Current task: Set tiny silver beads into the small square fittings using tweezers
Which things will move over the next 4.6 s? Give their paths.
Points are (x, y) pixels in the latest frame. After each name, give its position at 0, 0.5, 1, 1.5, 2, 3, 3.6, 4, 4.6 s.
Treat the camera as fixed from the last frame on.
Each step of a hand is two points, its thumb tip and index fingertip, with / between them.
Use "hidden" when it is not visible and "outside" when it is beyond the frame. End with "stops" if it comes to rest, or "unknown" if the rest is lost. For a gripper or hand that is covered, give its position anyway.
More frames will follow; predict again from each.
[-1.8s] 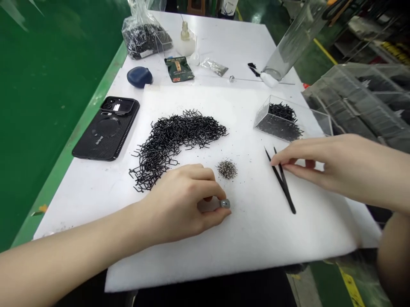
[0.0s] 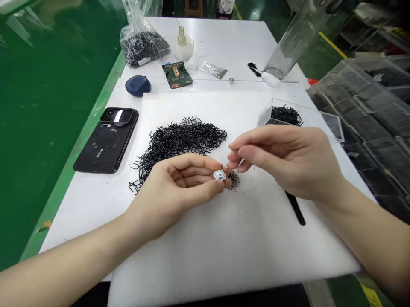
small square silver fitting: (220, 175) (219, 170) (217, 166) (216, 169) (218, 169) (218, 171) (220, 178) (219, 175) (219, 172)
small bent black piece: (240, 162) (236, 157) (235, 163) (231, 168) (232, 168) (232, 171) (235, 178) (234, 175) (233, 171)
left hand: (244, 195)/(224, 172) (238, 179)/(226, 159) (244, 176)/(224, 159) (244, 181)/(224, 161) (236, 182)/(224, 161) (240, 189)/(221, 162) (240, 193)/(222, 177) (239, 190)/(221, 172) (241, 189)/(222, 169)
right hand: (229, 156)/(233, 157) (231, 159)/(231, 157) (232, 162)/(227, 147) (229, 172)/(235, 150) (235, 166)/(239, 158) (235, 170)/(246, 170) (236, 176)/(240, 188) (230, 176)/(237, 177) (231, 172)/(247, 170)

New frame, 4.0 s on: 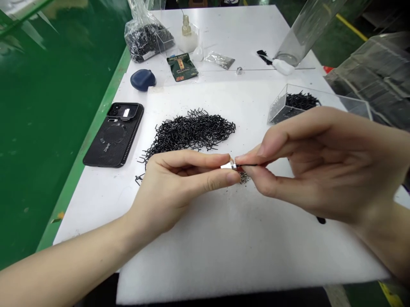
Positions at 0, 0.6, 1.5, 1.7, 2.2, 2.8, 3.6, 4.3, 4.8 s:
small square silver fitting: (229, 165) (229, 163) (226, 168) (239, 193) (240, 218) (240, 218) (240, 218) (240, 218) (242, 210)
small bent black piece: (246, 165) (244, 161) (263, 133) (266, 132) (263, 138) (262, 137) (270, 134) (331, 67) hidden
left hand: (251, 182)/(231, 161) (254, 181)/(232, 159) (253, 179)/(239, 155) (262, 208)/(256, 198) (261, 241)/(262, 193) (244, 217)/(275, 145) (217, 186)/(284, 143) (226, 222)/(267, 233) (232, 210)/(252, 213)
right hand: (241, 168)/(250, 165) (242, 163)/(262, 158) (253, 136)/(287, 125) (255, 134)/(283, 122) (246, 148)/(288, 119) (246, 147)/(286, 115) (248, 147)/(298, 131) (325, 70)/(337, 63) (295, 162)/(304, 154)

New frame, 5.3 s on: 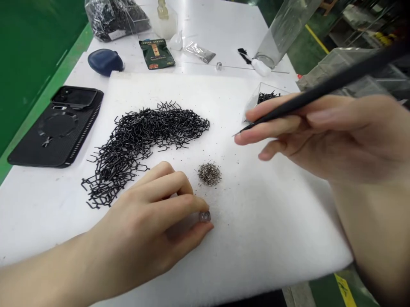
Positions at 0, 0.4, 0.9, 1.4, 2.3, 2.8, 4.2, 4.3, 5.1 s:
black tweezers: (327, 87) (281, 157) (270, 159) (273, 156) (265, 174) (270, 150) (266, 178) (265, 180) (265, 176)
small square silver fitting: (204, 217) (207, 211) (206, 211) (206, 210) (208, 205) stops
left hand: (202, 207)/(213, 217) (203, 209)/(205, 211) (201, 202)/(195, 223) (202, 202)/(203, 215) (205, 198)/(207, 206) (201, 198)/(203, 210) (205, 197)/(203, 207) stops
right hand: (287, 96)/(253, 115) (226, 182)/(218, 179) (220, 184)/(221, 184) (220, 179)/(222, 182) (219, 202)/(217, 207) (226, 171)/(229, 175) (222, 205)/(218, 214) (222, 203)/(217, 212) (221, 204)/(219, 205)

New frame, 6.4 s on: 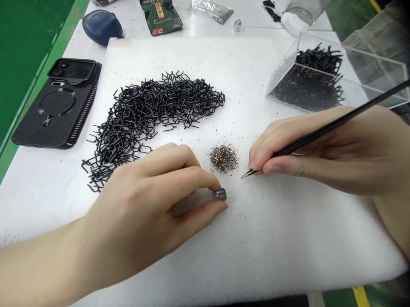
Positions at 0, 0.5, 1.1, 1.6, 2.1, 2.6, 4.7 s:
black tweezers: (328, 129) (316, 157) (298, 170) (295, 172) (290, 161) (290, 157) (300, 169)
left hand: (212, 189)/(216, 193) (216, 188)/(217, 195) (218, 189)/(215, 199) (218, 190)/(213, 199) (216, 190)/(214, 199) (216, 194)/(215, 198) (214, 213)/(226, 206)
right hand: (251, 172)/(255, 178) (249, 187)/(258, 196) (237, 206)/(236, 207) (239, 207)/(233, 205) (238, 197)/(234, 195) (239, 200)/(232, 197) (285, 123)/(258, 135)

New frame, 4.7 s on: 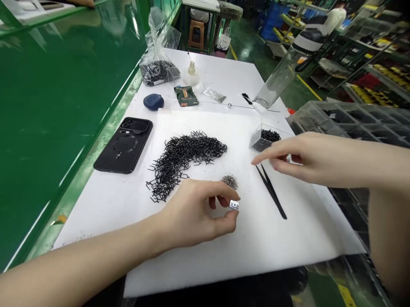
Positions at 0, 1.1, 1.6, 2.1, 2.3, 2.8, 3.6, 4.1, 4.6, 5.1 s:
small square silver fitting: (234, 205) (233, 203) (228, 196) (231, 197) (232, 200) (232, 200) (226, 179) (225, 171) (224, 169) (226, 168)
small bent black piece: hidden (215, 140) (217, 132) (212, 132) (215, 121) (213, 133) (254, 152) (235, 168) (234, 166) (237, 169)
left hand: (229, 212)/(236, 208) (230, 210)/(236, 208) (230, 198)/(234, 198) (228, 199)/(234, 199) (231, 206)/(236, 204) (230, 207)/(236, 202) (232, 186)/(237, 174) (240, 189)/(230, 168) (243, 179)/(230, 161) (245, 170)/(229, 164)
right hand: (260, 165)/(249, 169) (206, 148)/(219, 145) (216, 136)/(208, 134) (208, 131)/(200, 124) (205, 128)/(208, 133) (209, 137)/(207, 135) (237, 158)/(239, 158) (236, 171)/(236, 173) (236, 168)/(234, 174) (234, 173)/(248, 164)

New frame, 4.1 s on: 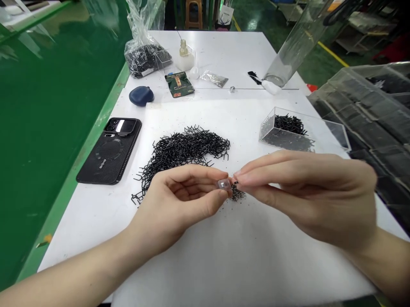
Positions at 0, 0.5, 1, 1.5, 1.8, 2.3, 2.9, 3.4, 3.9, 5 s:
small square silver fitting: (224, 183) (222, 180) (223, 180) (224, 182) (224, 185) (224, 194) (225, 191) (222, 186) hidden (241, 237)
small bent black piece: (236, 182) (236, 178) (241, 181) (242, 184) (243, 187) (243, 192) (243, 188) (248, 178) (259, 159) (252, 166)
left hand: (247, 209)/(231, 179) (250, 196)/(231, 170) (252, 187)/(230, 173) (246, 196)/(229, 174) (253, 204)/(230, 183) (261, 204)/(229, 188) (254, 214)/(228, 183) (251, 207)/(227, 172) (246, 236)/(247, 250) (224, 200)/(265, 178)
right hand: (239, 183)/(236, 198) (241, 177)/(234, 194) (238, 184)/(256, 180) (244, 183)/(251, 185) (238, 187)/(250, 186) (238, 193)/(248, 198) (236, 191)/(252, 190) (237, 182)/(258, 171) (245, 164)/(270, 139) (238, 172)/(254, 148)

